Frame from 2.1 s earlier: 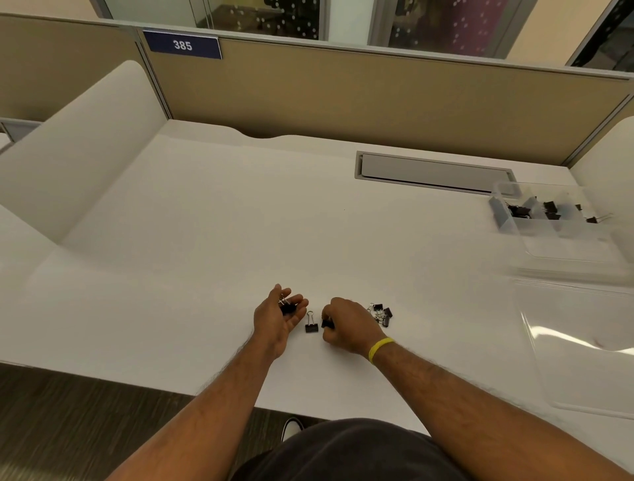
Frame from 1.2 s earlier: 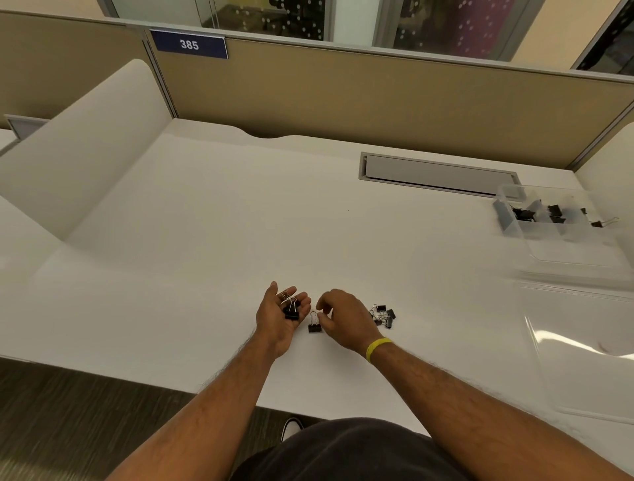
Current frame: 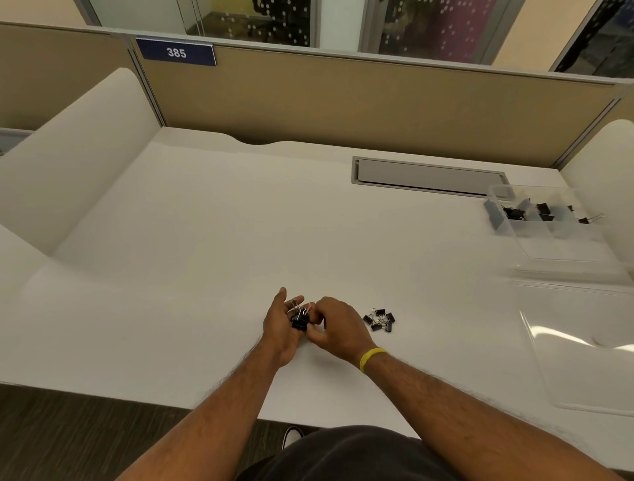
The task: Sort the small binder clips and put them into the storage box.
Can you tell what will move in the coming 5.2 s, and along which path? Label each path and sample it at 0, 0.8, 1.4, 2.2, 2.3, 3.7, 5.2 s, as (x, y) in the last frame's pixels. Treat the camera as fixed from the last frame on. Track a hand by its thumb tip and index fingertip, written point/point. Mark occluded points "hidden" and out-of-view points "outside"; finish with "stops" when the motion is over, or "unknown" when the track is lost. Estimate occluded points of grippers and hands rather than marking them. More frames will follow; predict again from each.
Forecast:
first bunch of black binder clips: (300, 320) (358, 306) (431, 304) (540, 243) (540, 240) (526, 253) (526, 253)
left hand: (288, 291)/(306, 302) (350, 277)/(375, 292) (424, 270)/(459, 298) (564, 211)/(570, 239) (567, 207)/(571, 233) (521, 265)/(491, 253) (381, 325)/(376, 308)
right hand: (310, 326)/(315, 322) (348, 300)/(358, 279) (432, 297)/(431, 283) (548, 233)/(543, 228) (547, 228)/(542, 223) (503, 278)/(514, 256) (384, 328)/(387, 315)

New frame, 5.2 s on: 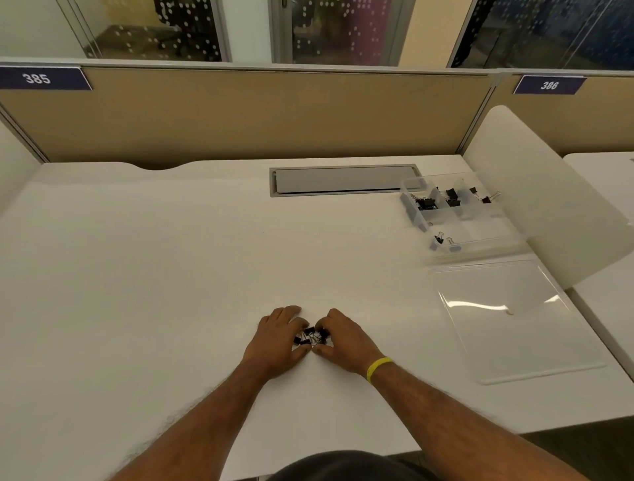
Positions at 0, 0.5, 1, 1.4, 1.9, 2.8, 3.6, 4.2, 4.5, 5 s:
second bunch of small black binder clips: (312, 337) (311, 337) (308, 332) (300, 328) (263, 333) (282, 331) (262, 334) (271, 332) (282, 335) (320, 330)
left hand: (309, 345)/(306, 326) (309, 344)/(304, 332) (292, 312)/(297, 303) (283, 310)/(296, 313) (256, 314)/(266, 318) (270, 317)/(285, 319) (256, 316)/(270, 320) (265, 315)/(280, 320) (279, 314)/(293, 322) (310, 305)/(334, 318)
right hand: (314, 346)/(317, 331) (324, 346)/(326, 337) (313, 330)/(323, 325) (299, 315)/(303, 307) (298, 347)/(307, 333) (285, 335)/(276, 326) (300, 342)/(297, 342) (312, 346)/(308, 344) (318, 336)/(317, 334) (332, 321)/(328, 318)

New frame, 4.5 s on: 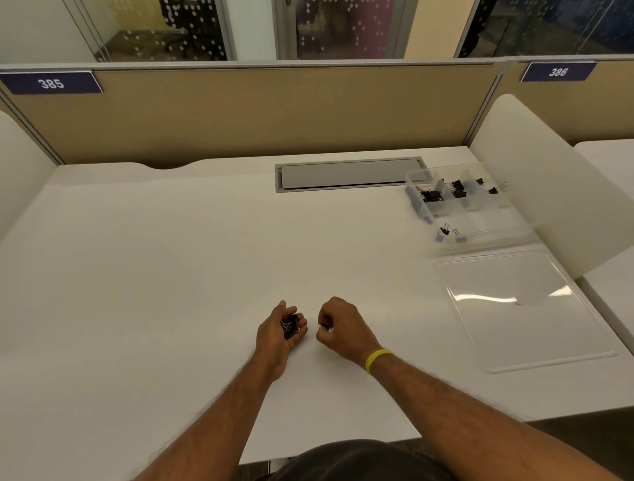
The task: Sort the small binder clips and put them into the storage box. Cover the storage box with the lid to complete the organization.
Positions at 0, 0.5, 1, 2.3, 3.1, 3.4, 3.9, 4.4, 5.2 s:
second bunch of small black binder clips: (289, 325) (326, 320) (372, 304) (490, 208) (478, 225) stops
left hand: (286, 305)/(299, 313) (316, 296)/(340, 308) (368, 279)/(385, 293) (470, 231)/(465, 219) (479, 248)/(459, 224) (477, 280)/(444, 251) (449, 334)/(430, 293) (448, 338)/(428, 296) (457, 320)/(444, 288)
right hand: (325, 326)/(323, 324) (338, 311)/(334, 308) (392, 293)/(379, 288) (483, 208)/(486, 201) (483, 231)/(491, 213) (467, 268)/(481, 240) (447, 331)/(471, 298) (477, 337)/(496, 304) (548, 307)/(567, 294)

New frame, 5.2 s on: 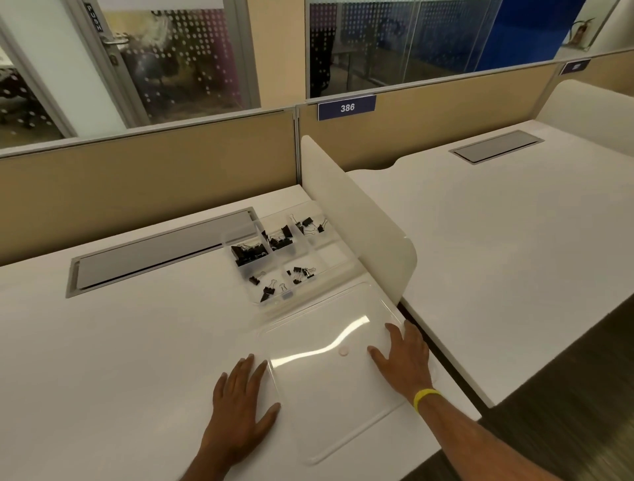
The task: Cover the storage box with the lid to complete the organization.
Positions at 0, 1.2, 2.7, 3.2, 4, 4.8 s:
clear plastic lid: (345, 357) (277, 386) (280, 254) (281, 248) (277, 254) (280, 257)
left hand: (276, 405)/(265, 365) (200, 386)/(204, 366) (231, 276)/(222, 267) (239, 269)/(226, 259) (236, 277)/(216, 264) (240, 270)/(220, 263)
right hand: (371, 348)/(388, 325) (356, 350)/(347, 349) (341, 232)/(341, 230) (337, 226)/(335, 226) (334, 236)/(335, 234) (337, 242)/(335, 232)

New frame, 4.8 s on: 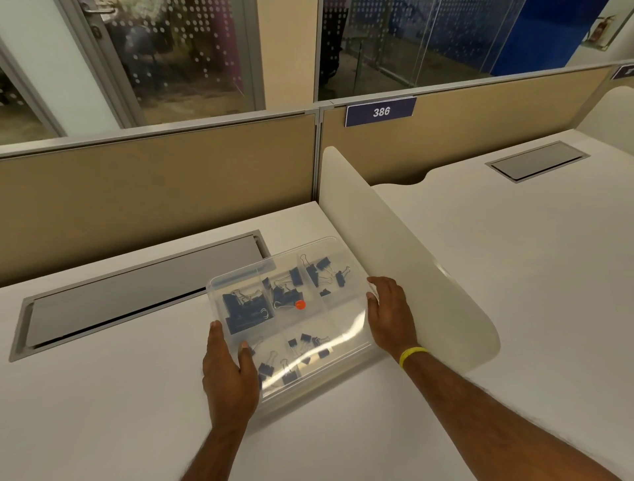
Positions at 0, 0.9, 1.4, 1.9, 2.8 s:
left hand: (247, 339)/(220, 323) (276, 339)/(229, 312) (265, 322)/(223, 278) (268, 323)/(227, 281) (268, 323)/(228, 282)
right hand: (372, 295)/(369, 280) (343, 297)/(347, 276) (341, 299)/(346, 278) (328, 297)/(342, 282) (320, 297)/(323, 245)

